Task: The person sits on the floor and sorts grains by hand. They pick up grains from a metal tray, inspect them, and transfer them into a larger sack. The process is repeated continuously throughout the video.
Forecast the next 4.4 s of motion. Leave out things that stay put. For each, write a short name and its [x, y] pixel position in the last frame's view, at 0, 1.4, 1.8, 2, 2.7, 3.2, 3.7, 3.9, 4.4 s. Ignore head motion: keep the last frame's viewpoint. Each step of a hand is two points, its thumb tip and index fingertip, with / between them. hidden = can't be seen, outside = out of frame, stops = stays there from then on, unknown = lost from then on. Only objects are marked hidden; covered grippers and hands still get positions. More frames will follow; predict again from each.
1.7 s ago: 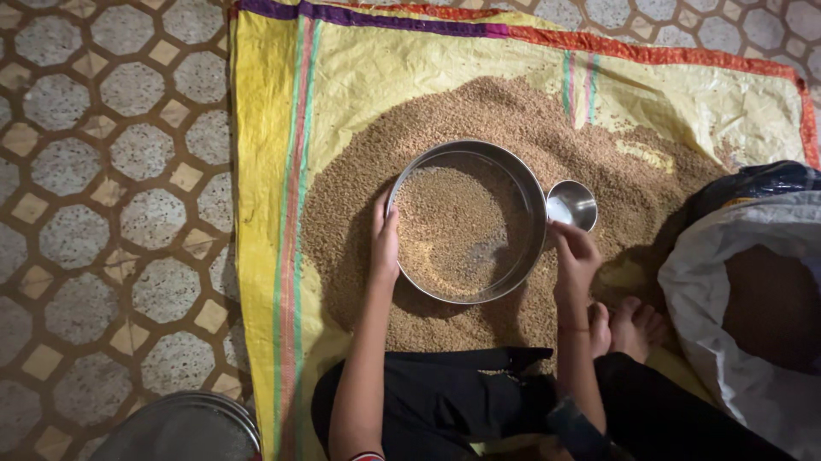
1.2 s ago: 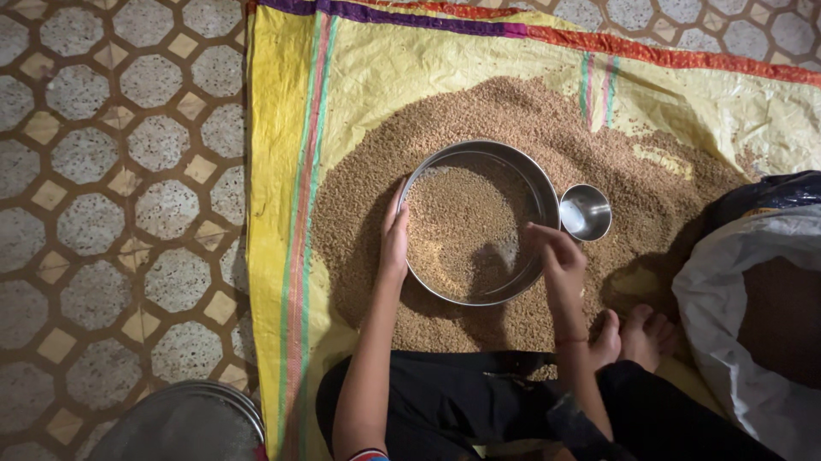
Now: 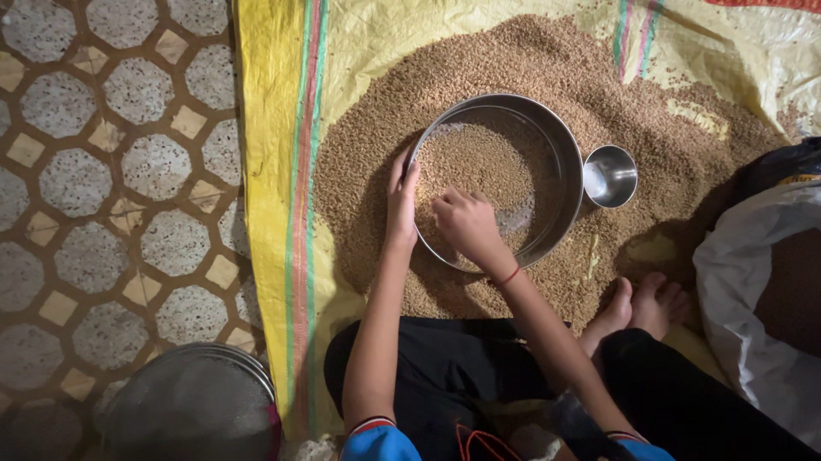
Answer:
round metal sieve: [494, 183] [491, 176] [494, 185] [495, 187] [494, 187] [494, 187] [493, 189] [494, 189] [489, 160]
left hand: [414, 163]/[414, 146] [416, 154]/[413, 137] [416, 162]/[413, 146] [418, 162]/[414, 146] [416, 165]/[413, 149] [416, 164]/[415, 151] [417, 165]/[414, 151] [417, 165]/[414, 151] [415, 146]/[403, 130]
right hand: [441, 212]/[442, 212] [449, 214]/[450, 209] [436, 218]/[436, 215] [437, 217]/[438, 217] [427, 221]/[434, 219] [433, 215]/[441, 215] [438, 206]/[437, 200] [437, 207]/[437, 199] [445, 182]/[444, 176]

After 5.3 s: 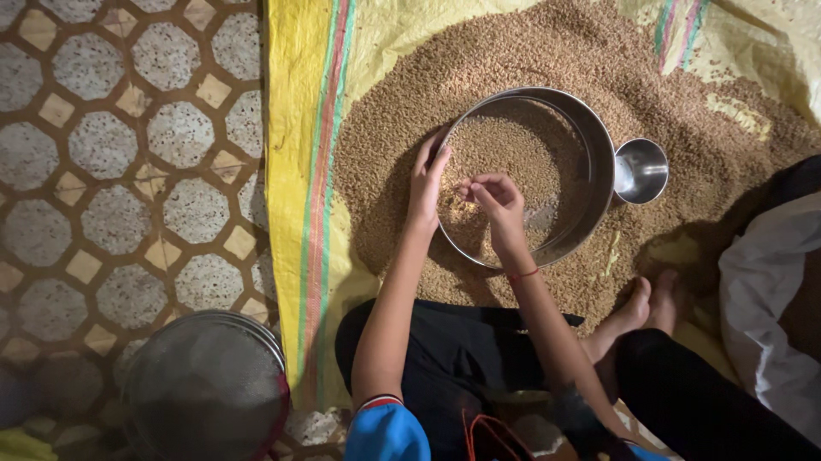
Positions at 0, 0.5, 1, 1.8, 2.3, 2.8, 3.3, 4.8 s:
right hand: [476, 185]/[475, 179] [474, 187]/[471, 174] [476, 188]/[476, 167] [558, 200]/[556, 186] [623, 186]/[635, 164] [463, 185]/[464, 189] [453, 190]/[455, 191] [630, 185]/[634, 183]

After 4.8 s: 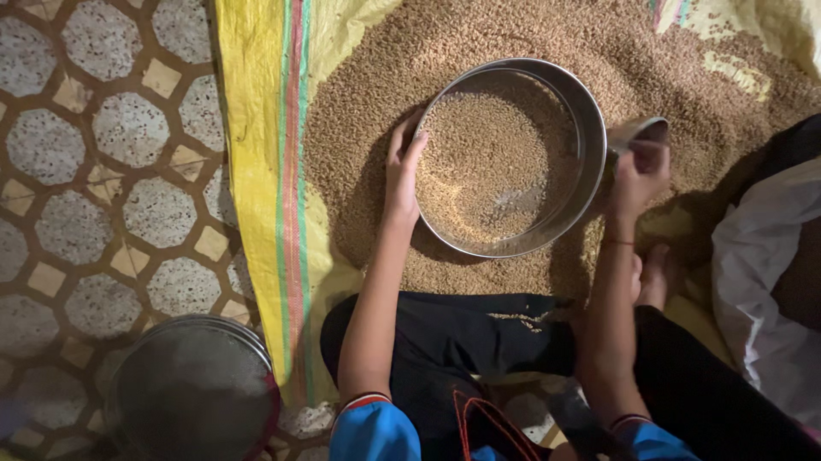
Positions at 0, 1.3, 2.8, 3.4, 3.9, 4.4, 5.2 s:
round metal sieve: [509, 158] [508, 158] [506, 156] [496, 151] [495, 156] [494, 155] [492, 161]
small steel bowl: [640, 141] [640, 163] [630, 170] [630, 170] [631, 159] [624, 138] [621, 142]
left hand: [425, 133]/[417, 112] [423, 136]/[417, 116] [421, 132]/[414, 114] [412, 139]/[402, 114] [414, 141]/[404, 116] stops
right hand: [628, 150]/[632, 149] [597, 185]/[600, 184] [556, 169]/[560, 163] [583, 180]/[661, 127] [585, 163]/[615, 124] [581, 144]/[611, 105] [674, 138]/[685, 122]

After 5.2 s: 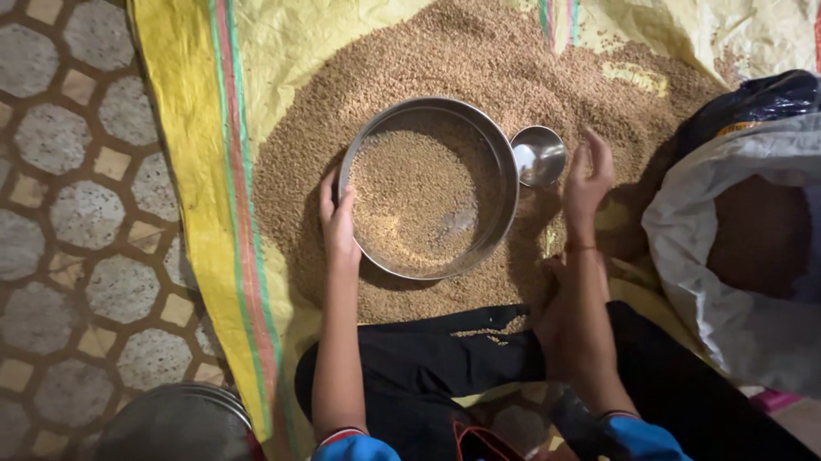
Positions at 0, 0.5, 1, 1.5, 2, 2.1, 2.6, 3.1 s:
right hand: [576, 141]/[582, 127] [507, 107]/[507, 119] [575, 130]/[556, 121] [542, 193]/[562, 187] [432, 157]/[467, 133] [398, 152]/[420, 115] [428, 245]/[422, 238] [437, 203]/[435, 194]

